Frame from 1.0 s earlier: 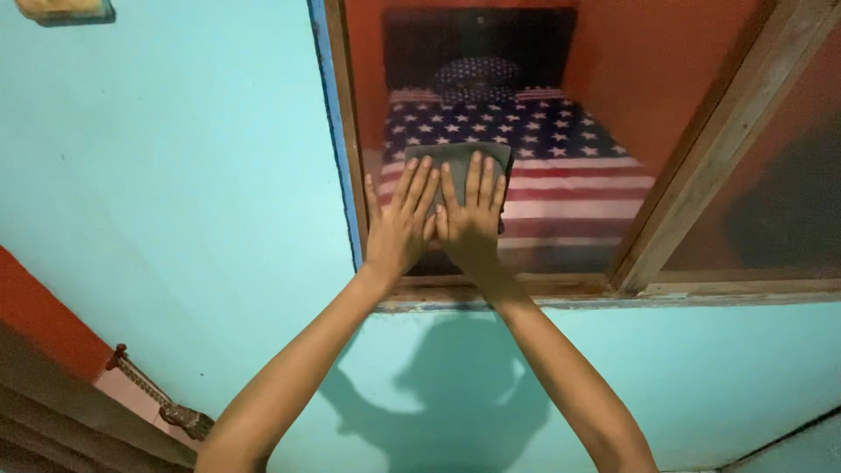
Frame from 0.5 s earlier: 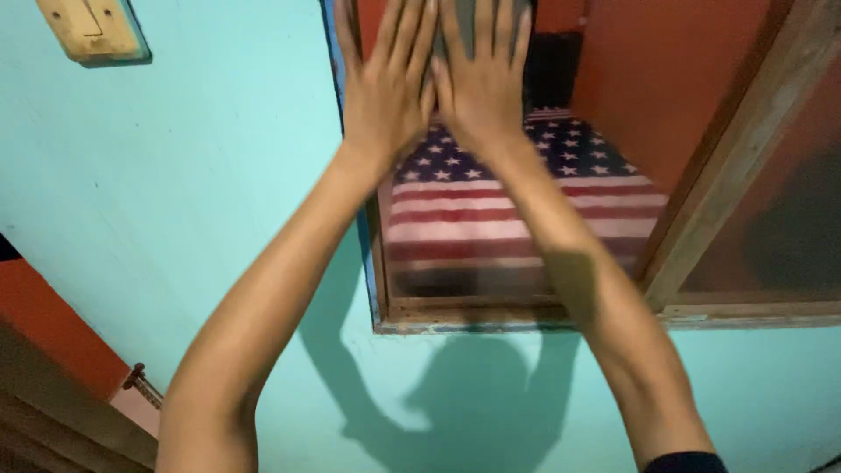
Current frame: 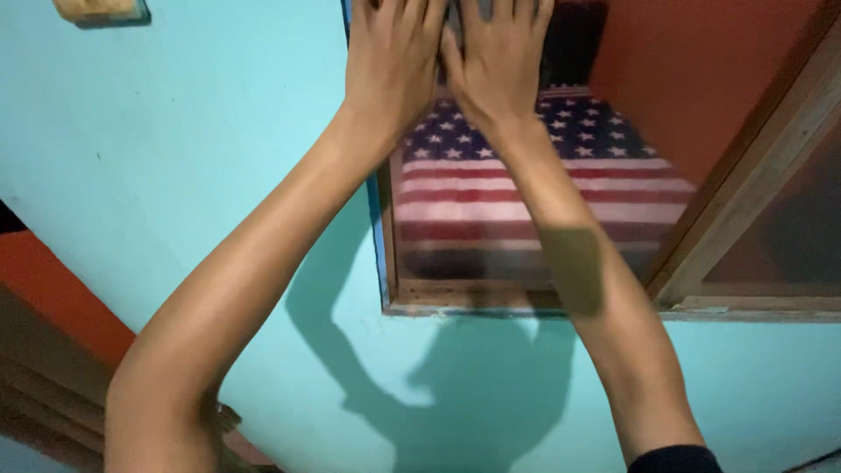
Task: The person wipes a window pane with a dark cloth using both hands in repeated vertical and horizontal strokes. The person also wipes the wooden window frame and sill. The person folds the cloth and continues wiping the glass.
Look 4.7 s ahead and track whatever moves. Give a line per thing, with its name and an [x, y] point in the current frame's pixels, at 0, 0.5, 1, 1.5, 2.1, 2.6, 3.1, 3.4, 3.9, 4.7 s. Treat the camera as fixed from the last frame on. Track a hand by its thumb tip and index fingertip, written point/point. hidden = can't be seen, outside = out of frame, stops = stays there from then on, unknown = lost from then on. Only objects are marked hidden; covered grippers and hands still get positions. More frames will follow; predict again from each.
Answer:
dark gray cloth: [456, 18] [443, 145] outside outside outside outside outside [453, 168] [440, 187] [436, 151]
left hand: [430, 36]/outside [369, 26]/outside [346, 20]/outside [325, 30]/outside outside outside outside [392, 66]/[385, 22] [375, 112]/[363, 54] [387, 125]/[366, 71]
right hand: [443, 25]/outside [406, 176]/[413, 128] outside outside outside outside [426, 30]/outside [405, 195]/[410, 151] [400, 207]/[398, 166] [385, 180]/[395, 134]

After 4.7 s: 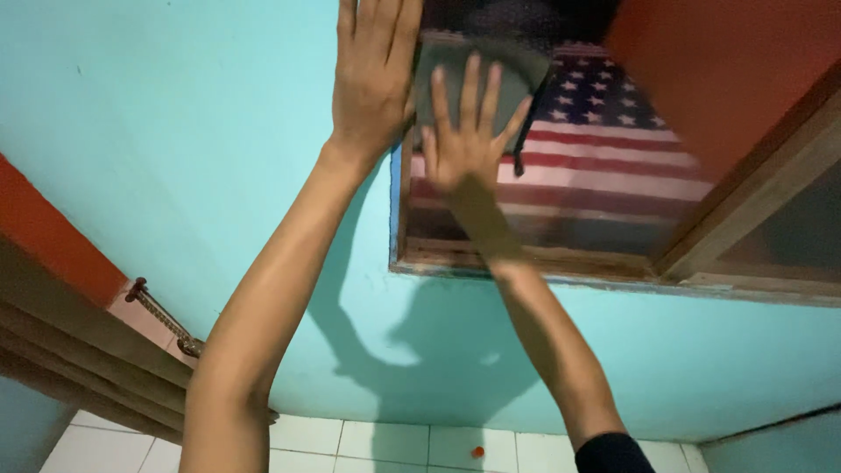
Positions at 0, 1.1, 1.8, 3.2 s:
dark gray cloth: [478, 95] [530, 89] [528, 191] [611, 146]
left hand: [434, 57]/outside [483, 122]/[508, 86] [501, 213]/[516, 186] [559, 167]/[601, 140]
right hand: [417, 123]/[435, 70] [494, 108]/[507, 53] [504, 189]/[513, 165] [567, 162]/[601, 122]

